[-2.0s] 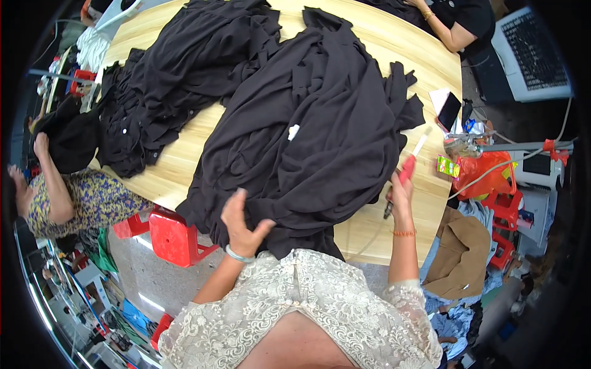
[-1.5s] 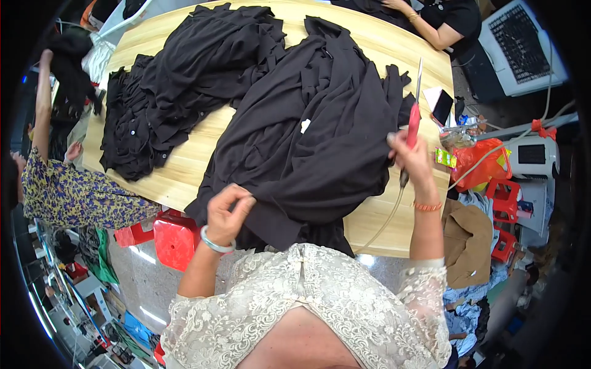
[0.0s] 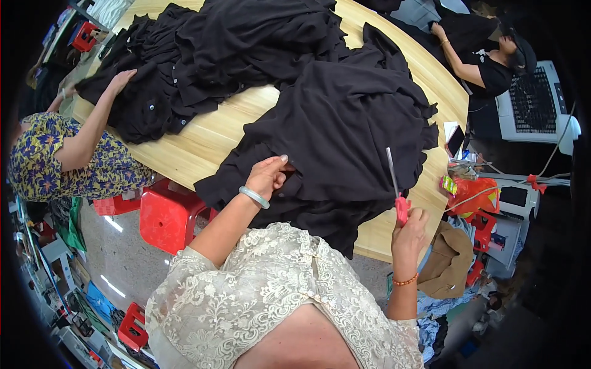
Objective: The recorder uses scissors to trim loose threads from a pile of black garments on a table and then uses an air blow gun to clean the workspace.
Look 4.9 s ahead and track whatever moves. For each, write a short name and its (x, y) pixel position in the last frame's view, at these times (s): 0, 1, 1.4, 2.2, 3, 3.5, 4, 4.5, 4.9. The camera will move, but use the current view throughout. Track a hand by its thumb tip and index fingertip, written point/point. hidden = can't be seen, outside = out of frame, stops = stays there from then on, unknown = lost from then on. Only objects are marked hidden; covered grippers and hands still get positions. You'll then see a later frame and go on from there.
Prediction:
red-handled corded tool with metal tip: (400, 201) (343, 216) (335, 218) (338, 207) (320, 220) (399, 64) (404, 114) (410, 190) (400, 153)
black shirt: (342, 134) (343, 141) (342, 132) (358, 127) (340, 133) (316, 62) (270, 28) stops
black shirt: hidden hidden hidden hidden hidden (316, 145) (316, 145) (351, 159) (325, 157)
left hand: (287, 156)/(288, 161) (281, 196)/(277, 186) (271, 196)/(270, 191) (287, 191)/(283, 187) (267, 194)/(265, 190) (195, 85)/(186, 83) (259, 170)/(259, 160) (320, 209)/(322, 203) (238, 134)/(231, 122)
right hand: (403, 217)/(411, 210) (345, 230)/(349, 219) (342, 231)/(343, 220) (341, 224)/(343, 211) (334, 235)/(335, 221) (401, 71)/(408, 69) (399, 130)/(407, 142) (403, 201)/(402, 210) (386, 181)/(403, 171)

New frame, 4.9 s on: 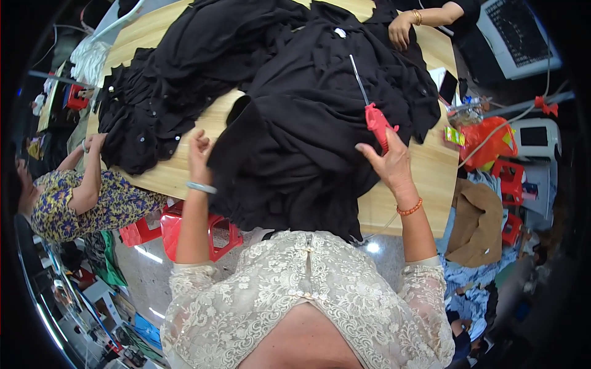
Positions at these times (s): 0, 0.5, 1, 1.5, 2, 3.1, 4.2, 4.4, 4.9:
red-handled corded tool with metal tip: (371, 113) (358, 116) (332, 15) (322, 149) (297, 160) (315, 174) outside outside (381, 85)
black shirt: (295, 138) (282, 127) (297, 112) (300, 111) (300, 110) (308, 101) (278, 31) outside (221, 43)
left hand: (215, 139)/(207, 129) (241, 155)/(238, 154) (224, 121)/(235, 120) (256, 128)/(258, 129) (251, 129)/(258, 132) (267, 158)/(266, 153) (179, 121)/(172, 111) (163, 67)/(156, 66) (270, 182)/(268, 170)
right hand: (365, 147)/(382, 131) (369, 147)/(372, 127) (350, 38)/(362, 34) (328, 168)/(336, 153) (309, 177)/(314, 164) (325, 192)/(331, 180) (364, 32)/(350, 14) outside (377, 100)/(383, 111)

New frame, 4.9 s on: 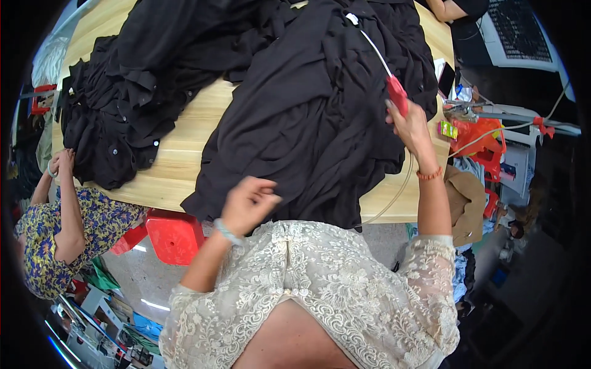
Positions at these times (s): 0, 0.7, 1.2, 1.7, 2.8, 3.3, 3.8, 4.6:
red-handled corded tool with metal tip: (392, 84) (395, 138) (371, 123) (353, 122) (340, 183) (354, 183) (365, 185) (360, 198)
black shirt: (286, 129) (302, 120) (306, 118) (293, 115) (296, 112) (309, 99) (308, 101) (297, 105)
left hand: (273, 194)/(269, 180) (219, 123)/(214, 117) (237, 145)/(238, 138) (267, 172)/(265, 174) (285, 189)/(281, 186) (303, 179)/(295, 179) (308, 176)/(299, 180) (298, 184)/(296, 182)
right hand: (388, 102)/(392, 112) (393, 153)/(394, 159) (371, 138)/(377, 142) (360, 139)/(368, 135) (351, 193)/(353, 182) (360, 194)/(361, 183) (371, 195)/(372, 186) (370, 213)/(377, 204)

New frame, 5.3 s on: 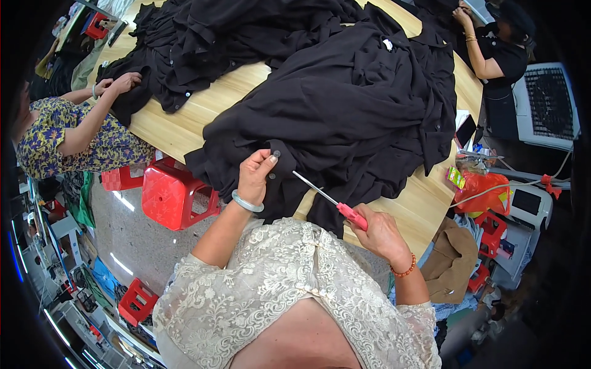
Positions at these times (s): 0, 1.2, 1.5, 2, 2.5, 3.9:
red-handled corded tool with metal tip: (343, 209) hidden hidden outside (398, 134) (384, 111)
black shirt: (309, 106) (310, 153) (306, 117) (260, 10) stops
black shirt: hidden hidden hidden (298, 108) (298, 108) (343, 89)
left hand: (276, 159)/(279, 154) (147, 262)/(160, 271) (105, 231)/(118, 239) (167, 71)/(171, 66) (290, 174)/(284, 148) (314, 119)/(320, 111)
right hand: (353, 225)/(356, 216) (346, 184)/(349, 175) (394, 118)/(393, 98) (342, 10)/(349, 5) (392, 147)/(394, 160) (368, 133)/(384, 129)

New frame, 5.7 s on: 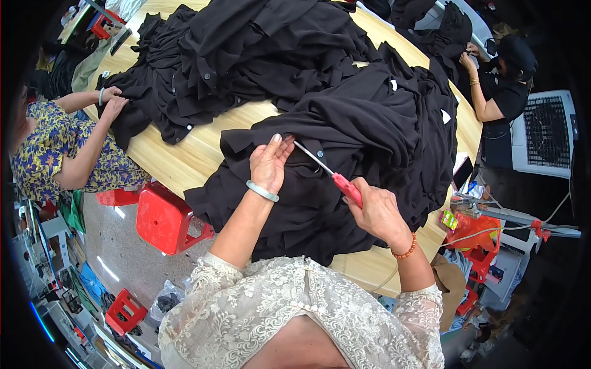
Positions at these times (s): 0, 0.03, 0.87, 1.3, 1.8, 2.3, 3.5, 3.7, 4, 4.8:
red-handled corded tool with metal tip: (338, 180) (336, 180) (369, 207) (357, 209) (362, 213) (365, 215) (369, 216) (369, 217) (369, 216) (374, 221)
left hand: (276, 136)/(281, 137) (276, 136)/(281, 137) (327, 163)/(322, 165) (320, 165)/(317, 168) (304, 166)/(309, 165) (318, 172)/(319, 173) (330, 169)/(325, 174) (325, 172)/(326, 177) (314, 185)/(315, 186) (287, 137)/(301, 125)
right hand: (349, 200)/(356, 191) (348, 200)/(355, 190) (370, 223)/(376, 211) (360, 228)/(369, 219) (363, 230)/(370, 218) (365, 231)/(371, 220) (369, 232)/(375, 222) (368, 233)/(375, 223) (369, 232)/(376, 223) (373, 235)/(380, 225)

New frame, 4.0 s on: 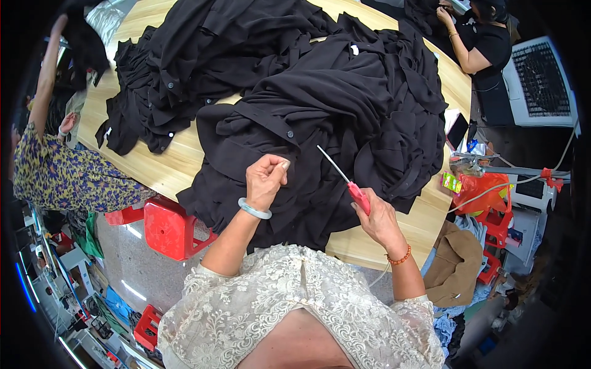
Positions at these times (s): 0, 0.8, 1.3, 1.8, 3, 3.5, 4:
red-handled corded tool with metal tip: (353, 188) (360, 192) (356, 122) (302, 9) (423, 131) (395, 193) (296, 143)
black shirt: (309, 111) (313, 104) (266, 151) (214, 66) stops
black shirt: hidden hidden hidden (264, 135) (310, 149) (317, 147) (326, 130)
left hand: (287, 164)/(288, 165) (243, 121)/(254, 106) (147, 224)/(145, 217) (147, 103)/(141, 83) (300, 259)/(306, 254) (297, 227)/(281, 213) (319, 244)/(319, 232)
right hand: (356, 205)/(362, 194) (361, 208)/(367, 196) (354, 133)/(362, 125) (307, 24)/(318, 24) (416, 158)/(424, 153) (385, 217)/(391, 225) (304, 171)/(315, 162)

